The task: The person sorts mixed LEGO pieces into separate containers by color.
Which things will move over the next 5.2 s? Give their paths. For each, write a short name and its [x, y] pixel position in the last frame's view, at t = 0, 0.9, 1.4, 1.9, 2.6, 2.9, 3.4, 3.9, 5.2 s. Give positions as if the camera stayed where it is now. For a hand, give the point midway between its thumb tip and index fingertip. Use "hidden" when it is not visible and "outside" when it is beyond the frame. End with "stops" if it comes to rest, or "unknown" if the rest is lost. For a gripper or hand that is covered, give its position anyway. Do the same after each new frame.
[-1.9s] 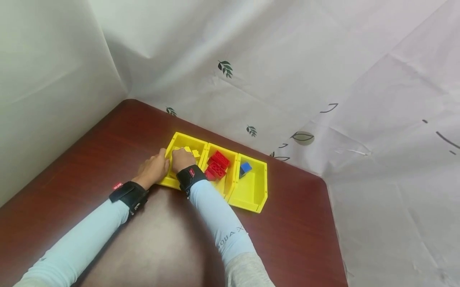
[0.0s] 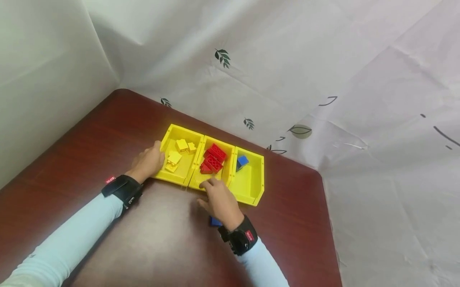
small blue LEGO brick: [215, 222] [215, 222] [216, 223] [224, 216] [240, 173] hidden hidden hidden [239, 179]
right hand: [198, 197] [213, 226] [213, 226] [221, 218] [237, 176] [234, 180] [236, 180] [237, 180] [233, 197]

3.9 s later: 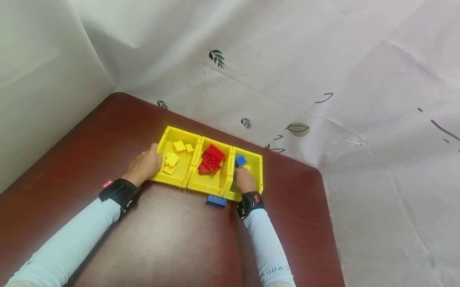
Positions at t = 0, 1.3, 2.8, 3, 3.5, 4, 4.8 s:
long blue LEGO brick: [216, 201] [216, 201] [215, 201] [215, 200] [227, 192] [244, 169] [242, 171]
right hand: [235, 180] [231, 197] [217, 204] [217, 204] [230, 194] [249, 172] [248, 172]

